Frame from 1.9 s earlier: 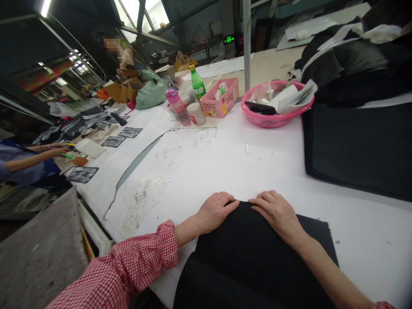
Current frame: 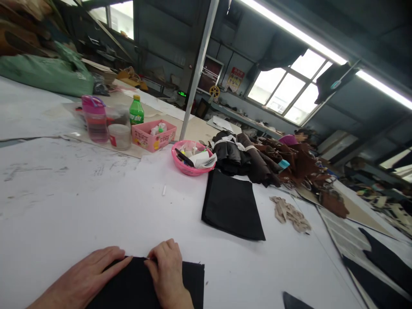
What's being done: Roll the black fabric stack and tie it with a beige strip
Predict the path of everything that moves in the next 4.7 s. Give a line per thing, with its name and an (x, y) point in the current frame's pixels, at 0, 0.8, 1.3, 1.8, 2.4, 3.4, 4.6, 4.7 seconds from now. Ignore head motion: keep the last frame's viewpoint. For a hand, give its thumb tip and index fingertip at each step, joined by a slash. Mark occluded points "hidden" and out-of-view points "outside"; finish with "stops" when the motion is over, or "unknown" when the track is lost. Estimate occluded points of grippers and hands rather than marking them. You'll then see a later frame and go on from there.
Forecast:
black fabric stack: (142, 290) outside outside outside outside outside stops
left hand: (108, 276)/(131, 261) (116, 271)/(133, 257) (117, 270)/(134, 257) (131, 265)/(143, 256) (128, 267)/(143, 258) (136, 269)/(148, 258) (139, 274)/(156, 260) (141, 273)/(157, 259)
right hand: (147, 265)/(150, 261) (149, 262)/(141, 256) (148, 264)/(140, 256) (148, 262)/(142, 258) (159, 260)/(149, 258) (161, 262)/(156, 257) (169, 266)/(159, 259) (171, 265)/(163, 259)

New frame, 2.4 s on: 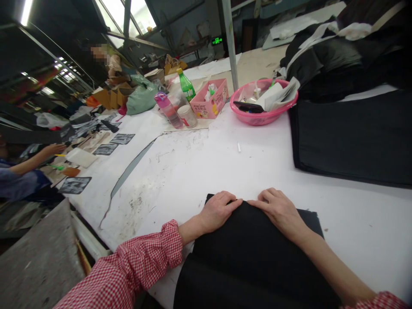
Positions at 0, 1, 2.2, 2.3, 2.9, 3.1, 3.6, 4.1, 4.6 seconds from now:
black fabric stack: (250, 258) (252, 261) (254, 261) (253, 261) (256, 264) (256, 265) (259, 265) stops
left hand: (234, 206)/(243, 202) (240, 209)/(247, 202) (244, 212)/(255, 204) (245, 211)/(256, 204) (249, 212)/(260, 205) (252, 214)/(263, 206) (255, 214)/(268, 207) (259, 217)/(272, 209) (265, 217)/(275, 210)
right hand: (258, 204)/(248, 202) (260, 206)/(254, 202) (270, 210)/(258, 203) (272, 209)/(261, 204) (277, 212)/(264, 206) (279, 212)/(266, 206) (288, 214)/(273, 208) (289, 215)/(277, 209) (293, 217)/(282, 210)

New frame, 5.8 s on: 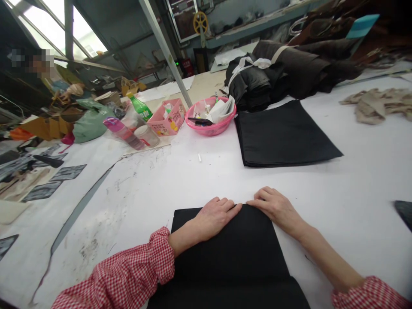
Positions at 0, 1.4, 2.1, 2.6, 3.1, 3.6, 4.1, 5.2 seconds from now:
left hand: (232, 215)/(242, 206) (242, 214)/(251, 205) (248, 214)/(256, 205) (249, 215)/(258, 205) (249, 213)/(260, 205) (250, 213)/(260, 204) (249, 213)/(260, 204) (239, 220)/(248, 210)
right hand: (255, 205)/(249, 204) (265, 207)/(255, 204) (269, 209)/(260, 205) (270, 207)/(263, 204) (271, 207)/(263, 203) (273, 207)/(266, 200) (277, 210)/(265, 202) (284, 213)/(266, 203)

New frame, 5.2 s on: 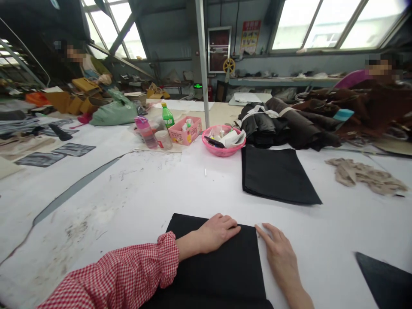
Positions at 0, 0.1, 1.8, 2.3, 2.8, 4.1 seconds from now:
black fabric stack: (211, 270) (210, 271) outside outside outside outside
left hand: (231, 235)/(241, 228) (227, 236)/(236, 229) outside/(178, 270) outside outside/(165, 295) outside
right hand: (269, 239)/(257, 226) (271, 240)/(258, 227) (236, 302)/(226, 269) outside outside/(219, 304) outside

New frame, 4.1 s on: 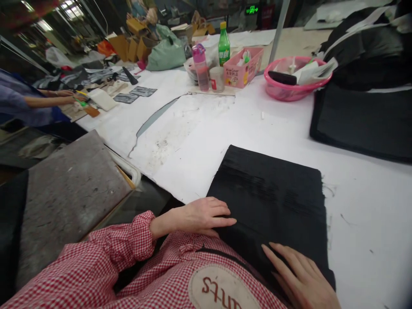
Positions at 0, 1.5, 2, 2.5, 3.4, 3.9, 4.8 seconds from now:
black fabric stack: (270, 219) (268, 217) (267, 225) (267, 221) (265, 198) (263, 200) (258, 195)
left hand: (221, 238)/(236, 222) (228, 244)/(231, 230) (224, 233)/(230, 227) (235, 195)/(241, 187) (248, 202)/(249, 179) (231, 182)/(227, 163) (232, 176)/(231, 156)
right hand: (280, 272)/(267, 248) (269, 282)/(267, 251) (274, 282)/(276, 252) unknown

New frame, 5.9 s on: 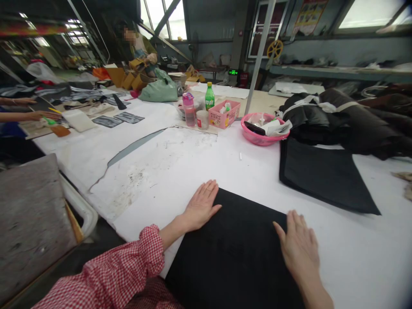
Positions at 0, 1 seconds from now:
black fabric stack: (235, 256) (241, 275)
left hand: (222, 207)/(220, 188) (213, 263)/(215, 238)
right hand: (274, 227)/(287, 213) (244, 269)/(248, 254)

